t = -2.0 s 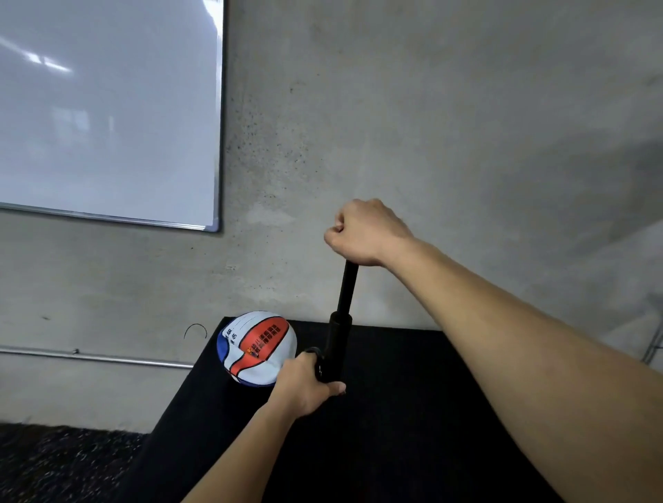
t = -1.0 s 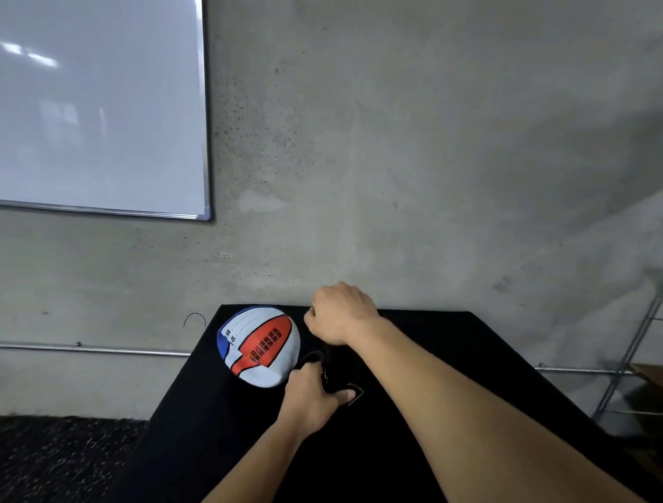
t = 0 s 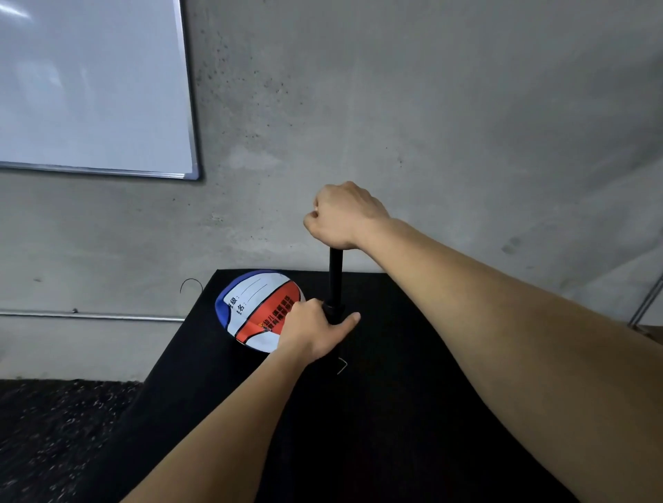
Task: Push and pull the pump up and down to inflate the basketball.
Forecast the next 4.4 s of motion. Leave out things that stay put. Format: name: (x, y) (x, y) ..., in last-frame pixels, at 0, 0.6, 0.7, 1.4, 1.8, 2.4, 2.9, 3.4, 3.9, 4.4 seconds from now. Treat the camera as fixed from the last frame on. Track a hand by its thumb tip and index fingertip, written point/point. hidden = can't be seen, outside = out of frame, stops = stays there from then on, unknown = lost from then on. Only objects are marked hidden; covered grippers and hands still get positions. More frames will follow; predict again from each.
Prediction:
black hand pump with hose and needle: (335, 306) (331, 335) (330, 338) (331, 338) (333, 328) (326, 324) (327, 325) (327, 325) (329, 327) (327, 339)
left hand: (360, 310)/(335, 325) (346, 328)/(334, 346) (343, 330)/(334, 344) (343, 331)/(334, 348) (345, 331)/(332, 351) (339, 332)/(329, 352) (340, 330)/(336, 347) (341, 330)/(335, 349) (344, 329)/(339, 346) (342, 331)/(337, 344)
right hand: (317, 211)/(331, 221) (314, 286)/(324, 294) (311, 293)/(320, 300) (310, 297)/(318, 303) (311, 258)/(326, 266) (300, 231)/(323, 237) (300, 250)/(317, 256) (309, 254)/(319, 257) (311, 280)/(323, 283) (308, 304)/(316, 303)

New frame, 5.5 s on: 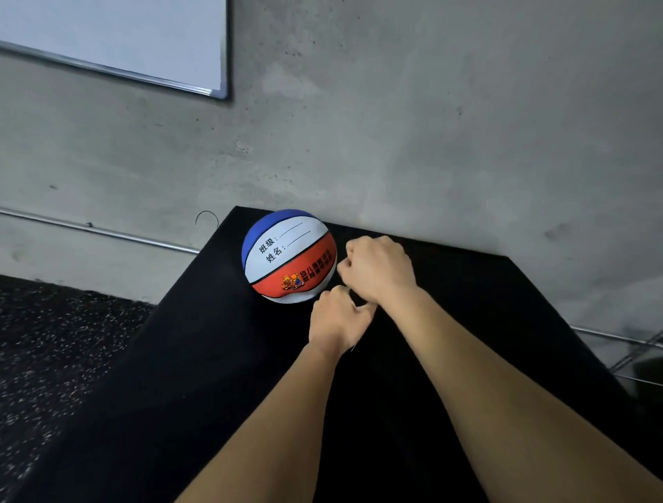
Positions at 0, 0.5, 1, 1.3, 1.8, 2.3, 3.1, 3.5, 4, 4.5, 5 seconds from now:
black hand pump with hose and needle: (357, 302) (354, 300) (355, 297) (356, 293) (353, 300) (360, 304) (352, 308) (347, 303) (353, 292) (346, 312) (354, 296)
left hand: (376, 296)/(363, 308) (369, 299)/(357, 312) (370, 300)/(356, 313) (368, 301)/(356, 313) (369, 301)/(358, 313) (372, 301)/(358, 309) (366, 306)/(355, 312) (362, 307)/(353, 316) (364, 307)/(353, 318) (358, 308)/(353, 313) (366, 307)/(356, 322)
right hand: (348, 257)/(356, 265) (342, 254)/(354, 260) (347, 243)/(357, 250) (351, 224)/(354, 227) (342, 253)/(344, 254) (352, 261)/(364, 268) (337, 266)/(342, 270) (330, 254)/(344, 260) (352, 184)/(364, 191) (331, 266)/(340, 267) (346, 196)/(362, 213)

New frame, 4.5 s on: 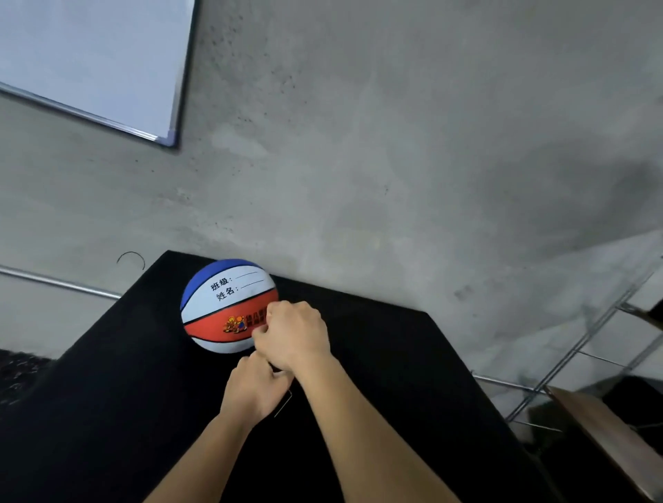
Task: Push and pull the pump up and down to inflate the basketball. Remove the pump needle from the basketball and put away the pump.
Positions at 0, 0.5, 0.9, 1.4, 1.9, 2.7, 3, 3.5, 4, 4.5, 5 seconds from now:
red, white and blue basketball: (229, 306) (229, 306) (229, 306) (229, 306) (229, 306) (229, 306) (229, 306) (229, 306) (229, 306) (216, 301) (209, 292)
black hand pump with hose and needle: (275, 371) (283, 355) (281, 366) (279, 354) (282, 346) (283, 353) (278, 363) (287, 355) (285, 366) stops
left hand: (287, 366)/(282, 371) (294, 365)/(283, 380) (292, 365)/(282, 378) (293, 360)/(282, 373) (295, 360)/(285, 368) (296, 365)/(284, 371) (291, 367)/(284, 373) (297, 365)/(285, 373) (304, 373)/(288, 351) (273, 346)/(262, 315) (243, 332)/(232, 258)
right hand: (262, 325)/(272, 325) (281, 261)/(294, 277) (270, 316)/(281, 329) (271, 288)/(284, 301) (285, 240)/(297, 253) (288, 266)/(297, 279) (267, 312)/(276, 321) (287, 280)/(297, 295) (279, 317)/(288, 331) (285, 327)/(298, 309) (279, 356)/(293, 322)

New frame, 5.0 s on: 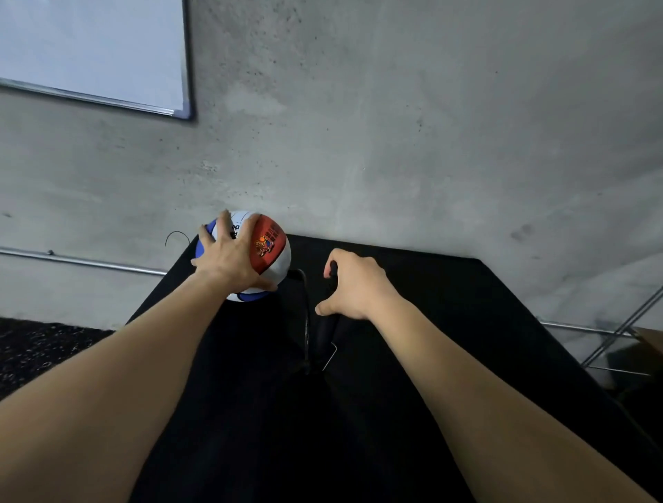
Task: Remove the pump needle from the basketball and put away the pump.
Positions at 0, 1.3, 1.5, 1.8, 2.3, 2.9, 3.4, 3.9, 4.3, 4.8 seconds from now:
red, white and blue basketball: (243, 256) (242, 280) (246, 280) (246, 280) (241, 279) (249, 281) (256, 280) (269, 254) (304, 226) (305, 229)
black hand pump with hose and needle: (327, 324) (334, 345) (331, 351) (322, 362) (376, 370) (357, 354) (385, 342) (365, 338) (364, 328) (364, 328)
left hand: (280, 292)/(259, 219) (261, 308)/(244, 231) (265, 309)/(251, 232) (265, 307)/(252, 231) (261, 303)/(245, 227) (268, 311)/(258, 232) (280, 309)/(275, 233) (295, 266)/(284, 206) (319, 211)/(292, 193) (314, 215)/(289, 193)
right hand: (316, 311)/(327, 276) (308, 313)/(300, 288) (286, 308)/(296, 308) (292, 299)/(294, 300) (347, 311)/(347, 312) (333, 292)/(341, 298) (365, 289)/(369, 287) (347, 283)/(349, 277) (340, 206)/(340, 212) (330, 207)/(338, 207)

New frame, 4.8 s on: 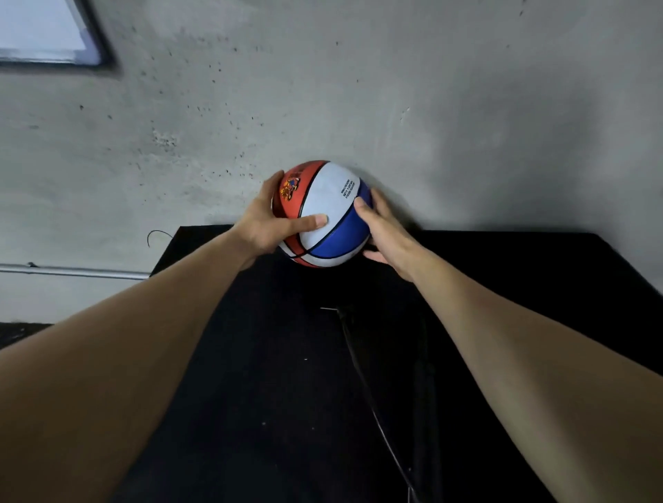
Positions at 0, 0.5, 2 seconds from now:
black hand pump with hose and needle: (425, 410) (421, 406) (492, 317)
left hand: (326, 221)/(284, 176) (360, 327)/(327, 329) (506, 265)/(485, 260)
right hand: (354, 196)/(368, 187) (388, 302)/(405, 278) (481, 223)/(481, 219)

